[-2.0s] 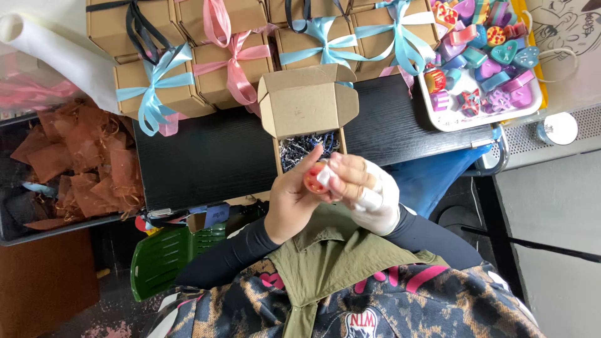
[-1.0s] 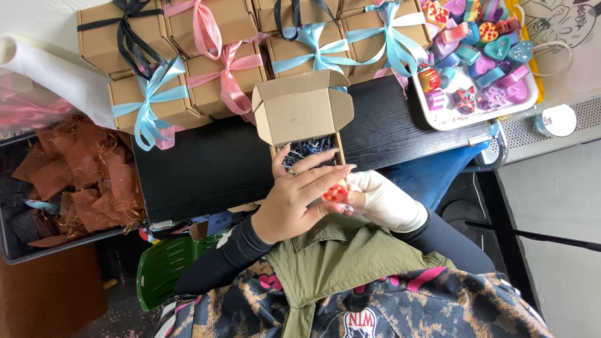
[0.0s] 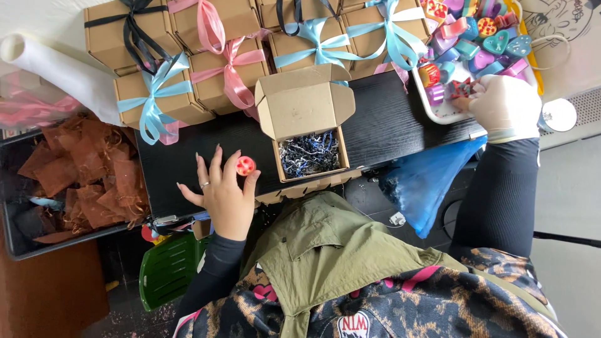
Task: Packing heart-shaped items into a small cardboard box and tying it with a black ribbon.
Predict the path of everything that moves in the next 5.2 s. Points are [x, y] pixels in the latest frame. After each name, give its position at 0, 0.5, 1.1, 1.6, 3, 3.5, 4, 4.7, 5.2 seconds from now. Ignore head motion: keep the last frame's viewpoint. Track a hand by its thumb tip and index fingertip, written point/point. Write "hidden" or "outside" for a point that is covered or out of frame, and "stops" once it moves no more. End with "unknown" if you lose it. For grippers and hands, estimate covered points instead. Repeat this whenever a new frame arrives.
red and blue star soap: [462, 91] [337, 160] [306, 190] [315, 205] [316, 165] [329, 181] [257, 173] [223, 167] [221, 168]
white wiping cloth: [479, 89] [379, 156] [359, 152] [344, 183] [308, 218] [335, 189] [378, 183] [518, 95] hidden
left hand: [258, 171]/[239, 154] [308, 198]/[298, 154] [297, 198]/[308, 157] [317, 223]/[317, 177] [305, 177]/[324, 156] [337, 197]/[316, 167] [269, 178]/[245, 164] [238, 171]/[213, 169] [232, 173]/[203, 163]
right hand: [453, 108]/[478, 93] [347, 171]/[349, 148] [359, 169]/[362, 123] [330, 203]/[333, 189] [328, 221]/[313, 229] [360, 171]/[337, 131] [391, 169]/[372, 138] [491, 114]/[504, 105] [447, 101]/[465, 97]

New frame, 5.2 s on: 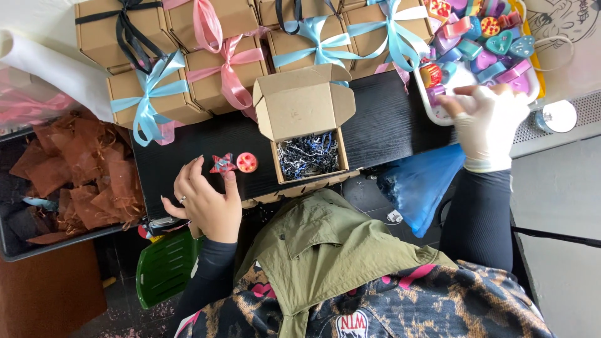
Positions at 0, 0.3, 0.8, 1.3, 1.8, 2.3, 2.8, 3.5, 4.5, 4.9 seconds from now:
small purple striped soap: [436, 94] [436, 94] [431, 95] [328, 182] [304, 181] [302, 183] [308, 177] [318, 187] [322, 191] [325, 190]
white wiping cloth: hidden hidden hidden [360, 154] [359, 164] [326, 165] [335, 175] [338, 181] [337, 184] [350, 175]
left hand: [231, 170]/[201, 160] [227, 171]/[197, 161] [234, 168]/[205, 152] [324, 193]/[324, 156] [301, 182]/[308, 145] [310, 188]/[313, 147] [315, 184]/[309, 148] [335, 193]/[320, 174] [325, 193]/[323, 188] [334, 202]/[323, 192]
right hand: [447, 98]/[466, 94] [439, 103]/[453, 96] [429, 103]/[452, 98] [340, 181]/[353, 174] [356, 164]/[377, 149] [350, 155]/[358, 145] [323, 185]/[326, 158] [332, 179]/[343, 167] [342, 195]/[350, 186] [349, 175]/[353, 167]

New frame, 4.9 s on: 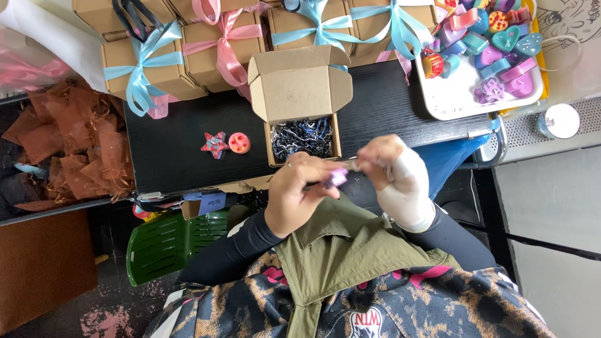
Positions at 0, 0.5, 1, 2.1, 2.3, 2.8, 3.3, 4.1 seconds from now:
small purple striped soap: [336, 177] [327, 157] [327, 172] [204, 141] [206, 139] stops
white wiping cloth: [362, 165] [330, 176] [339, 194] [477, 85] stops
left hand: [341, 193]/[332, 181] [328, 177]/[323, 164] [333, 186]/[315, 171] [215, 148]/[202, 142] [216, 146]/[194, 131] [136, 152]/[112, 140] [90, 120]/[86, 103] [138, 132]/[130, 131]
right hand: [359, 166]/[364, 158] [334, 177]/[336, 174] [350, 171]/[341, 130] [377, 114]/[388, 96] [381, 111]/[382, 105] [378, 112]/[378, 106] [375, 114]/[375, 109] [376, 116]/[376, 111]

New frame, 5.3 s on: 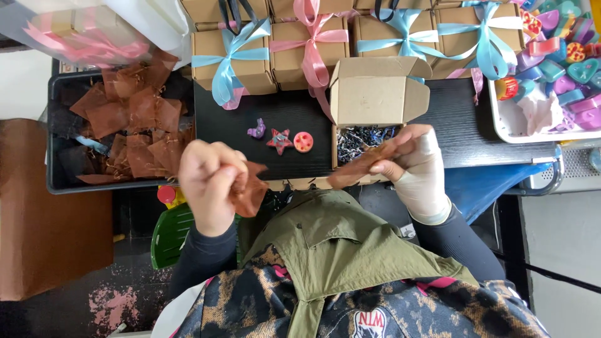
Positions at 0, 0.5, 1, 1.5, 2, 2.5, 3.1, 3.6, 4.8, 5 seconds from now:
round red and yellow soap: [303, 142] [303, 142] [303, 142] [303, 142] [293, 136] [318, 177] [326, 180] [337, 209] [362, 174] [366, 173]
brown organza pouch: [362, 165] [343, 226] [339, 231] [284, 183] [269, 174] [295, 178] [321, 178] [345, 201] [377, 168] [378, 162]
brown organza pouch: [248, 191] [316, 217] [302, 225] [281, 225] hidden hidden hidden [312, 225] [338, 217] [336, 213]
left hand: [225, 167]/[211, 180] [342, 206]/[339, 190] [327, 208]/[326, 192] [309, 206]/[307, 191] [279, 184]/[271, 165] [304, 178]/[300, 165] [341, 202]/[336, 183] [332, 210]/[352, 199] [360, 184]/[357, 144] [359, 190]/[348, 137]
right hand: [377, 161]/[402, 139] [341, 197]/[346, 193] [363, 217]/[373, 208] [302, 177]/[299, 143] [298, 147]/[290, 121] [318, 197]/[313, 164] [336, 215]/[344, 186] [359, 213]/[373, 198] [363, 195]/[379, 148] [366, 173]/[369, 150]

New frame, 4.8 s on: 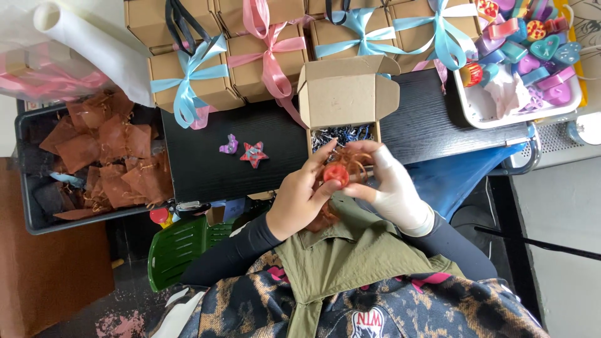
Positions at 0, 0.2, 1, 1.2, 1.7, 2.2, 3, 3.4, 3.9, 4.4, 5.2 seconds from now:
round red and yellow soap: [335, 175] [341, 172] [320, 159] stops
red and blue star soap: [254, 154] [254, 154] [254, 154] [254, 154] [258, 150] [294, 174] [341, 223] [352, 195] [355, 218] [357, 201] [329, 184]
brown organza pouch: [344, 169] [348, 162] [320, 151] stops
brown organza pouch: [322, 219] [321, 214] hidden hidden hidden hidden [302, 198] [312, 216] [323, 195] [312, 194] [311, 182]
brown organza pouch: hidden hidden hidden hidden hidden hidden [296, 206] [290, 188] [282, 168] [275, 150] [279, 150]
left hand: [340, 183]/[334, 143] [341, 189]/[325, 137] [321, 176]/[318, 172] [308, 175]/[299, 167] [271, 161]/[249, 131] [298, 185]/[285, 149] [295, 179]/[275, 138] [297, 184]/[316, 188] [334, 251]/[323, 159] [322, 191]/[318, 175] [327, 190]/[317, 164]
right hand: [345, 193]/[356, 144] [347, 171]/[348, 147] [323, 156]/[327, 130] [326, 154]/[331, 136] [317, 172]/[325, 139] [326, 179]/[322, 139] [350, 232]/[331, 213] [368, 207]/[344, 182] [360, 198]/[347, 200] [359, 233]/[364, 197] [328, 213]/[334, 168]

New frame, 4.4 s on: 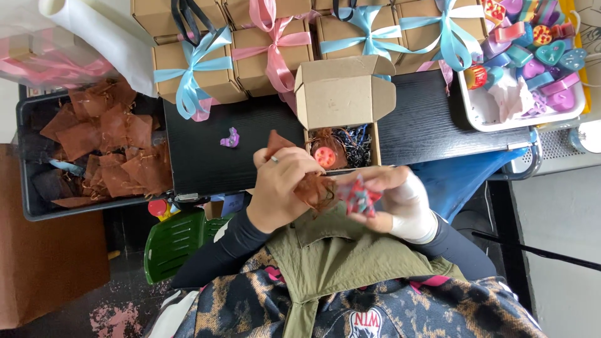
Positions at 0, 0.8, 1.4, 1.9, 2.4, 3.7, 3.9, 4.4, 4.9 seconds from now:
red and blue star soap: [359, 198] [331, 181] [333, 182] [325, 169] [339, 175] [335, 168] [336, 171] [336, 175] [334, 185]
brown organza pouch: [314, 191] [313, 179] [317, 186] [317, 171] [348, 197] [337, 172] [338, 175] [336, 179] [340, 199]
brown organza pouch: [278, 146] [282, 146] hidden hidden hidden [315, 210] [319, 213] [314, 213] [310, 217]
left hand: [324, 189]/[320, 172] [328, 188]/[320, 161] [330, 207]/[328, 162] [340, 188]/[332, 147] [321, 176]/[342, 151] [312, 163]/[325, 159] [315, 163]/[331, 157] [307, 165]/[333, 167] [311, 176]/[328, 169]
right hand: [359, 231]/[366, 195] [329, 210]/[337, 165] [341, 217]/[341, 178] [332, 215]/[344, 156] [364, 165]/[365, 159] [344, 193]/[347, 173] [351, 177]/[345, 179] [352, 181]/[345, 182] [354, 173]/[359, 171]

